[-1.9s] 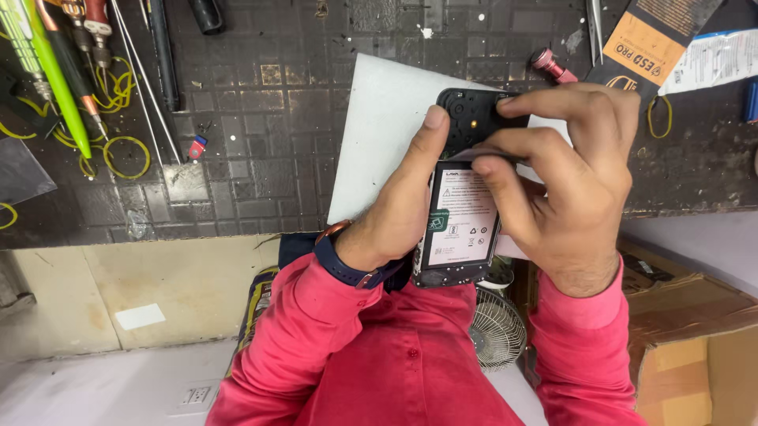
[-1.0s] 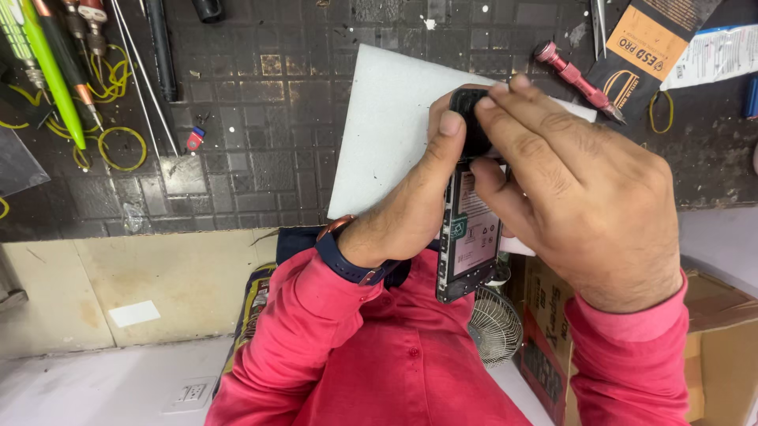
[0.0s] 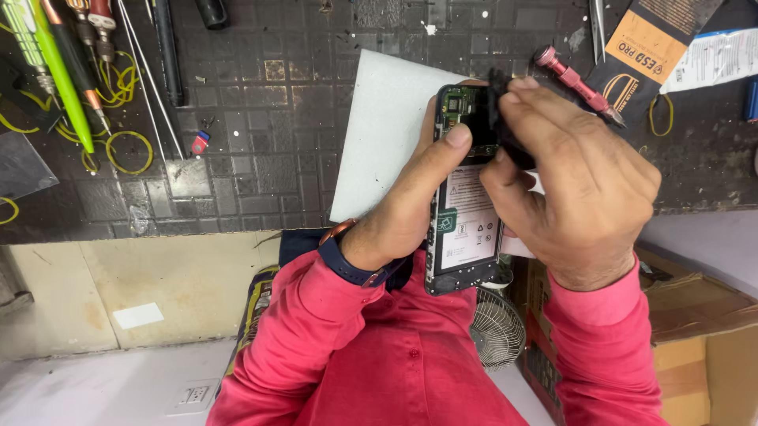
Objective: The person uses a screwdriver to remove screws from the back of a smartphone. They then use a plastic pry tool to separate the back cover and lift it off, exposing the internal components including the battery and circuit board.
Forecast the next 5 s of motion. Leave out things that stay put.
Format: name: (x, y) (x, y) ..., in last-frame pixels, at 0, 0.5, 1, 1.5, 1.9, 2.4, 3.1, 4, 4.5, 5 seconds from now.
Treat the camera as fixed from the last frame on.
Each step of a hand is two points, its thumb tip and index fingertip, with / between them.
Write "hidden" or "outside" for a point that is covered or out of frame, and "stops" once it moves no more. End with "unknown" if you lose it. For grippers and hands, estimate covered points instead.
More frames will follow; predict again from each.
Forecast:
opened smartphone: (467, 189) (476, 185) (477, 182) (475, 179) (476, 177) (476, 177) (475, 179) (472, 175) (474, 176) (468, 175)
black plastic motherboard cover: (502, 112) (532, 107) (536, 113) (502, 94) (500, 121) (492, 125) (499, 118) (643, 12) stops
phone battery with white label: (467, 218) (474, 212) (476, 212) (476, 206) (474, 213) (473, 217) (474, 214) (467, 205) stops
left hand: (453, 132)/(500, 108) (471, 169)/(488, 115) (490, 165)/(500, 106) (478, 145)/(500, 116) (504, 177)/(507, 142) (507, 179)/(499, 130) (500, 172)/(499, 138) (459, 124)/(511, 121) (466, 132)/(509, 131) (443, 116)/(514, 128)
right hand: (501, 131)/(512, 98) (543, 143)/(557, 139) (554, 147)/(565, 146) (530, 147)/(550, 115) (524, 160)/(542, 144) (528, 161)/(539, 153) (545, 159)/(556, 146) (609, 159)/(646, 103) (529, 174)/(504, 146) (494, 249)/(532, 208)

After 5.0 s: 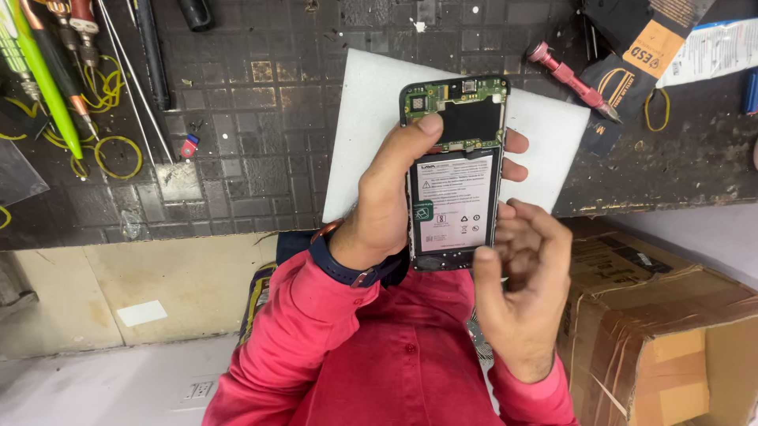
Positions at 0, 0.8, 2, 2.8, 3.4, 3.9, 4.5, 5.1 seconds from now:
opened smartphone: (455, 174) (459, 153) (464, 141) (435, 137) (427, 138) (423, 142) (416, 140) (475, 133)
phone battery with white label: (454, 201) (455, 183) (465, 160) (504, 174) (643, 31) hidden hidden outside
left hand: (426, 115)/(500, 125) (391, 100)/(503, 108) (415, 129)/(488, 102) (375, 97)/(471, 81) (363, 91)/(469, 78) (366, 95)/(459, 78) (343, 102)/(454, 79) (353, 139)/(422, 46)
right hand: (487, 247)/(524, 205) (478, 234)/(534, 188) (445, 206)/(459, 197) (566, 200)/(542, 215) (700, 83)/(710, 35) unknown

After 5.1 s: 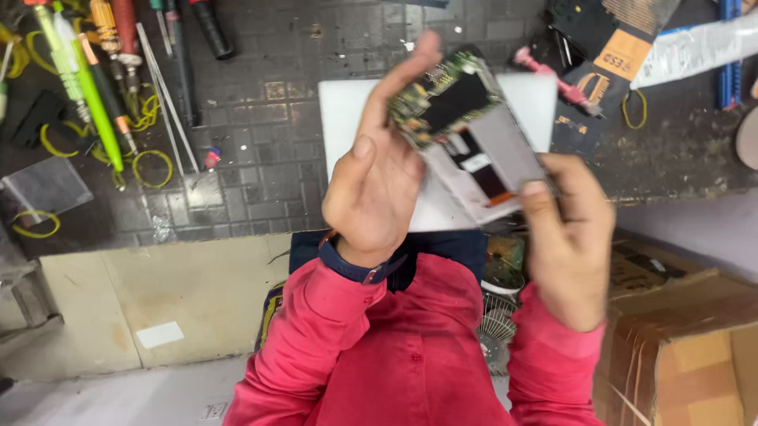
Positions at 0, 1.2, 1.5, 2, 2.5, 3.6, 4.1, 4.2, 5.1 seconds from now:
opened smartphone: (471, 140) (442, 157) (442, 157) (435, 144) stops
pink-red precision screwdriver: (559, 83) (576, 53) (577, 57) (518, 111) (616, 114) (575, 161) (559, 161) (550, 159) (559, 146)
white foam pad: (437, 154) (432, 180) (433, 181) (428, 163) (421, 150) stops
left hand: (365, 143)/(421, 66) (468, 265)/(454, 210) (445, 241)/(453, 213) (477, 251)/(464, 231) (478, 229)/(466, 185) (476, 219)/(462, 154) stops
right hand: (527, 183)/(522, 171) (570, 99)/(580, 72) (591, 88)/(594, 75) (533, 108)/(518, 102) (586, 131)/(594, 121) (528, 150)/(644, 169) (523, 161)/(619, 167) (521, 159)/(609, 160) (524, 151)/(597, 148)

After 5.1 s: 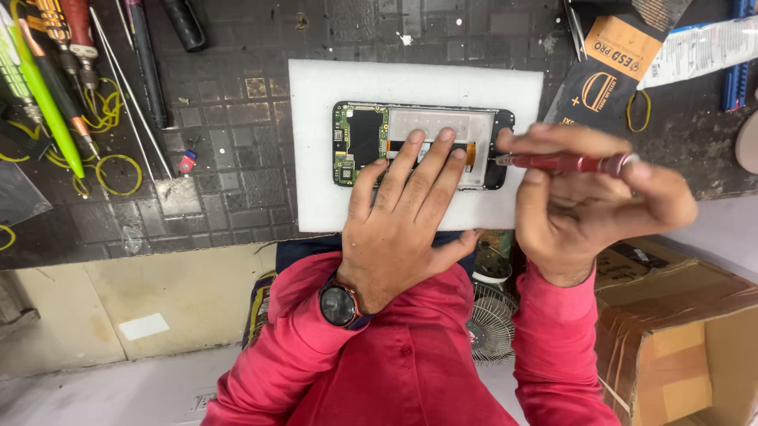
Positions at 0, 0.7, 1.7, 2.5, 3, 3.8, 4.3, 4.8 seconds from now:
pink-red precision screwdriver: (565, 162) (560, 165) (571, 167) (567, 154) (568, 163) (567, 174) (576, 155) (588, 146)
left hand: (471, 224)/(454, 154) (470, 222)/(453, 155) (471, 220)/(453, 153) (484, 223)/(457, 154) (479, 227)/(457, 150) (480, 196)/(463, 150) (487, 172)/(479, 136) (420, 95)/(410, 81)
right hand: (523, 157)/(606, 165) (523, 155)/(622, 167) (538, 162)/(640, 175) (538, 151)/(638, 158) (535, 156)/(630, 175) (526, 159)/(634, 182) (534, 150)/(637, 166) (547, 135)/(656, 153)

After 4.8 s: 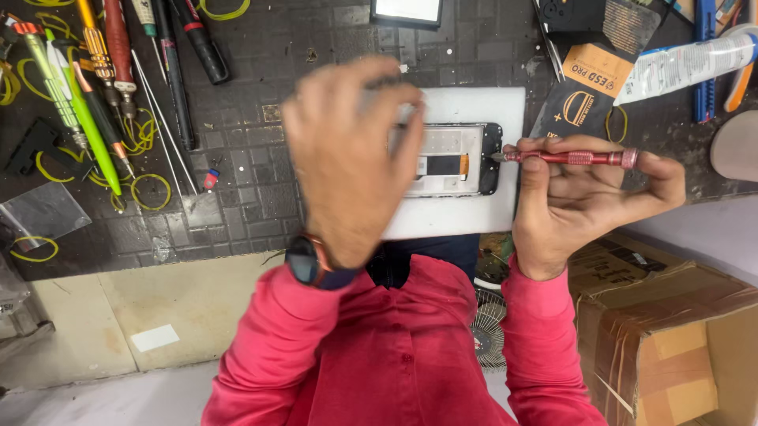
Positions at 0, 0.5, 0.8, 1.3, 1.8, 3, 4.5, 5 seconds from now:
pink-red precision screwdriver: (568, 157) (564, 160) (562, 155) (570, 172) (543, 168) (546, 166) stops
left hand: (417, 115)/(407, 103) (362, 100)/(354, 94) (337, 103)/(332, 94) (407, 141)/(362, 57) (425, 216)/(385, 120) (425, 215)/(381, 124) (428, 216)/(379, 131) (426, 215)/(377, 132)
right hand: (532, 148)/(627, 162) (529, 146)/(617, 169) (526, 142)/(613, 161) (537, 156)/(623, 181) (515, 157)/(585, 173) (515, 153)/(595, 171) (518, 159)/(593, 167) (521, 162)/(594, 175)

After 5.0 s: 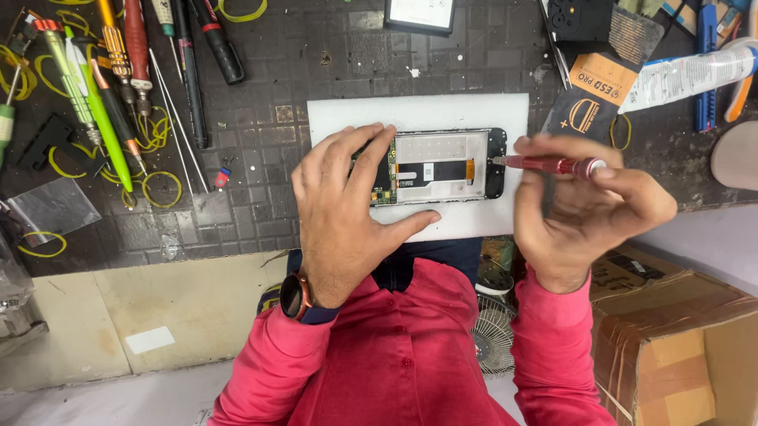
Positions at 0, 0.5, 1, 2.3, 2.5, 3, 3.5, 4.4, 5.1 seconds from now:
pink-red precision screwdriver: (552, 164) (554, 167) (556, 161) (559, 156) (585, 157) (594, 145) (576, 146) (558, 146) (556, 139)
left hand: (432, 216)/(386, 133) (431, 216)/(386, 132) (432, 216)/(388, 131) (432, 216)/(388, 128) (442, 206)/(411, 135) (454, 146)/(448, 137) (376, 84)/(369, 77) (426, 212)/(394, 127) (423, 210)/(393, 127)
right hand: (526, 165)/(599, 178) (523, 156)/(614, 167) (531, 159)/(613, 170) (523, 158)/(612, 161) (537, 159)/(653, 156) (547, 139)/(668, 156) (535, 139)/(626, 158) (522, 139)/(611, 149) (524, 134)/(611, 136)

